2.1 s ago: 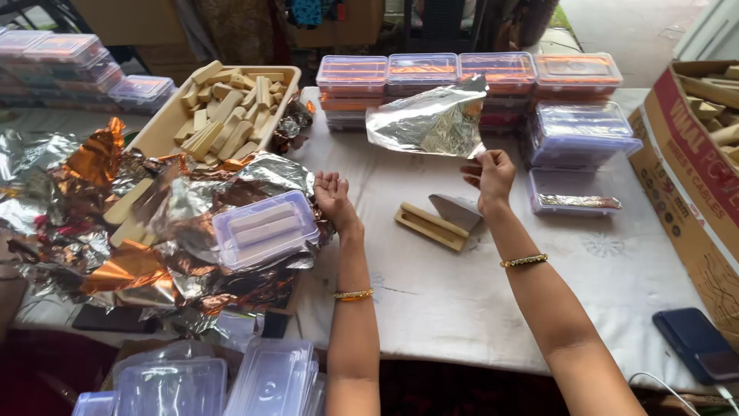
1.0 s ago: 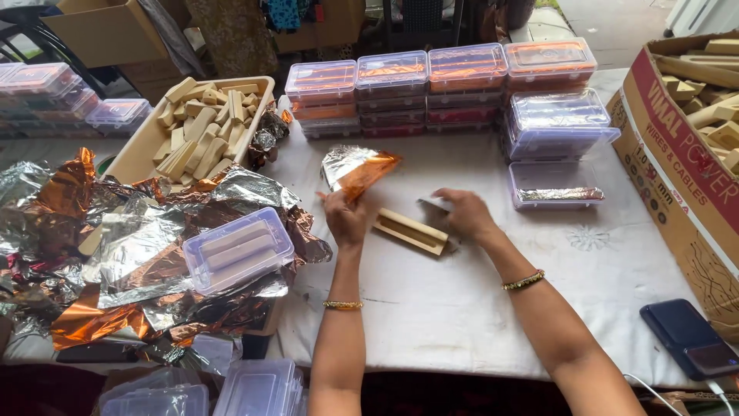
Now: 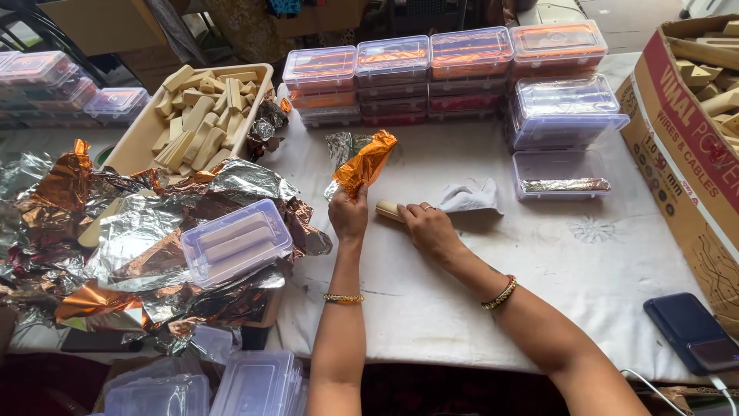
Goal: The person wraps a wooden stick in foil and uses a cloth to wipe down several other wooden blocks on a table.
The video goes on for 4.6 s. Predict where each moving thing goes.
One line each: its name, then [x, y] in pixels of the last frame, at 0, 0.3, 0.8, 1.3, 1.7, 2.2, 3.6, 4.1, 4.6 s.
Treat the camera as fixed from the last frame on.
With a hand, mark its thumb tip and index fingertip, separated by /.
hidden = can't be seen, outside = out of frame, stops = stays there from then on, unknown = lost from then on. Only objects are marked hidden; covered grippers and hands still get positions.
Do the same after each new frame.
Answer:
orange and silver foil sheet: [361, 161] [366, 164] [403, 159] [395, 172] [408, 208] [408, 209] [403, 201] [396, 196] [404, 193]
grooved wooden stick: [406, 218] [422, 202] [452, 166] [444, 173] [456, 162] [437, 190] [440, 184] [416, 220] [408, 218]
left hand: [365, 183]/[359, 183] [370, 186]/[362, 184] [405, 192]/[406, 185] [380, 191]/[371, 182] [370, 204]/[359, 186] [392, 202]/[351, 173] [390, 221]/[371, 178] [378, 212]/[358, 172] [391, 212]/[390, 193]
right hand: [407, 221]/[402, 206] [427, 206]/[419, 187] [446, 179]/[458, 155] [438, 186]/[449, 158] [458, 174]/[469, 147] [443, 200]/[433, 175] [431, 203]/[437, 172] [433, 225]/[415, 204] [426, 218]/[412, 206]

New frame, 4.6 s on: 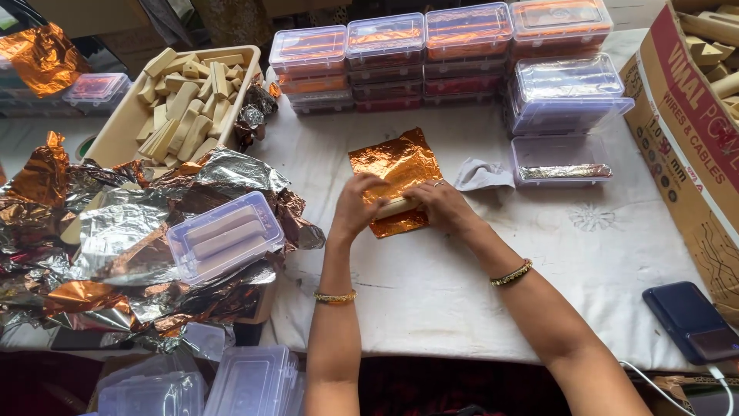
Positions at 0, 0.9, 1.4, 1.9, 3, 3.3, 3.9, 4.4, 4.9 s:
left hand: [383, 199]/[382, 179] [392, 210]/[391, 196] [392, 209]/[392, 195] [391, 208]/[391, 195] [391, 203]/[389, 198] [391, 201]/[388, 197] [378, 198]/[379, 180] [396, 216]/[396, 201] [395, 210]/[393, 197]
right hand: [420, 204]/[405, 193] [427, 225]/[409, 201] [434, 212]/[422, 204] [424, 199]/[423, 194] [437, 184]/[437, 176] [418, 207]/[416, 197] [425, 208]/[420, 194] [424, 205]/[421, 186] [425, 209]/[423, 198]

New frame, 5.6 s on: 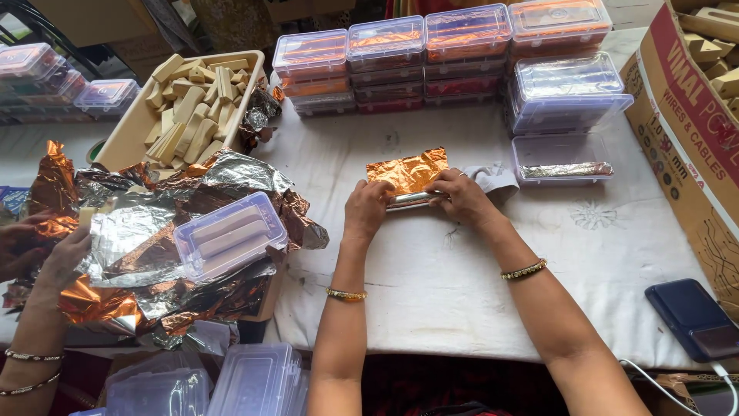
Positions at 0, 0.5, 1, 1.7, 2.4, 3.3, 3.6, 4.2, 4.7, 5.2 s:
orange and silver foil sheet: [409, 183] [408, 184] [407, 185] [410, 192] [413, 195] [409, 199] [409, 199] [479, 153] [572, 121] [563, 133]
left hand: [395, 196]/[392, 192] [394, 210]/[389, 194] [389, 200]/[385, 192] [387, 197]/[382, 194] [393, 207]/[382, 198] [383, 213]/[388, 199] [384, 216]/[387, 197] [449, 171]/[449, 154] [530, 133]/[538, 122] [527, 137]/[535, 123]
right hand: [429, 201]/[427, 191] [433, 205]/[430, 190] [430, 197]/[434, 187] [429, 206]/[434, 190] [434, 204]/[436, 188] [436, 197]/[432, 186] [439, 195]/[432, 186] [518, 147]/[512, 135] [606, 117]/[603, 110] [590, 136]/[588, 130]

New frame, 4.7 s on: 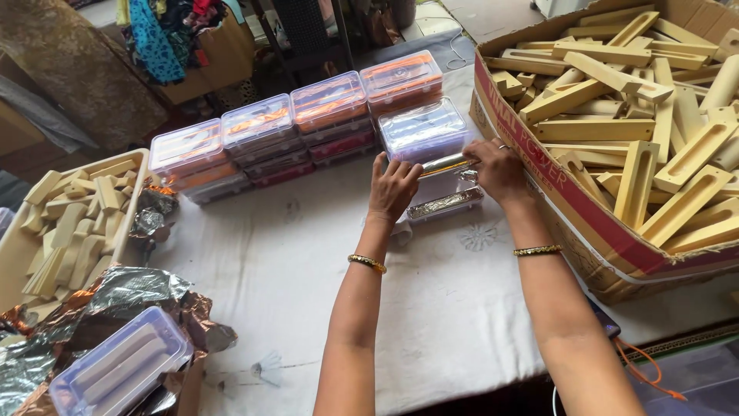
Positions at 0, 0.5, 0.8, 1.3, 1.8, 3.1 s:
orange and silver foil sheet: [442, 165] [443, 173] [443, 175] [450, 182] [448, 187] [458, 186]
left hand: [415, 178]/[417, 169] [415, 181]/[417, 169] [418, 184]/[425, 172] [429, 201]/[430, 185] [428, 190]/[424, 189] [341, 234]/[341, 224]
right hand: [471, 154]/[467, 149] [469, 168]/[465, 164] [477, 172]/[466, 166] [486, 172]/[470, 165] [483, 177]/[469, 170] [392, 231]/[389, 229]

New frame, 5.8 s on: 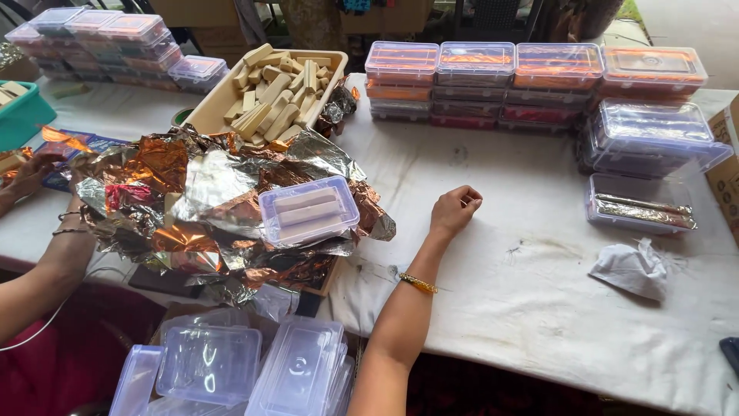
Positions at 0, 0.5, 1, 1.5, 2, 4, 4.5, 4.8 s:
pale wooden block with holes: hidden hidden hidden [462, 182] hidden [411, 223] stops
yellow grooved wooden block: hidden hidden hidden [484, 172] [458, 193] [494, 224] stops
left hand: [479, 200]/[478, 201] [479, 200]/[480, 202] [483, 201]/[483, 200] [470, 186]/[462, 172] [436, 184]/[439, 177] [494, 234]/[502, 218] [499, 237]/[498, 217] [497, 235]/[494, 218]

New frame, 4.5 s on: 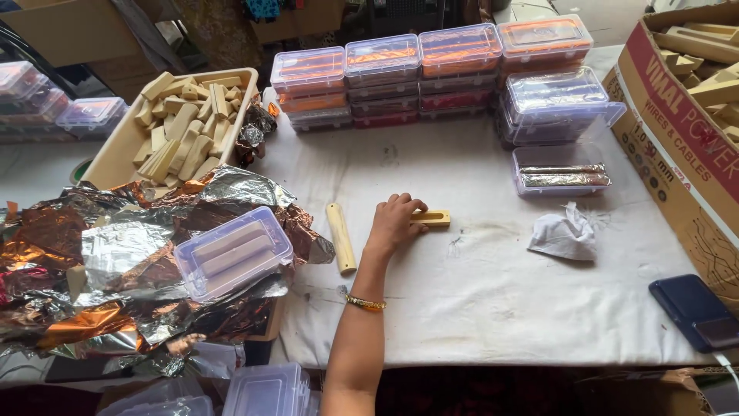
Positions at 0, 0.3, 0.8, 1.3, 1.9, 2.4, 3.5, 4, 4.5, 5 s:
white wiping cloth: [563, 235] [563, 235] [563, 235] [563, 235] [485, 224] [440, 162] [395, 207] [470, 172] [395, 181] [433, 155]
yellow grooved wooden block: [423, 217] [422, 217] [393, 205] [398, 215] stops
yellow wooden block with holes: hidden hidden [462, 214] [434, 218] [433, 205] [438, 207] [377, 183] [443, 208] [399, 212] [421, 203]
left hand: [428, 230]/[424, 210] [426, 228]/[420, 212] [400, 206]/[390, 191] [411, 212]/[398, 186] [437, 215]/[428, 186] [446, 201]/[448, 201] [371, 184]/[363, 163] [451, 208]/[448, 191] [393, 196]/[392, 176] [432, 198]/[416, 179]

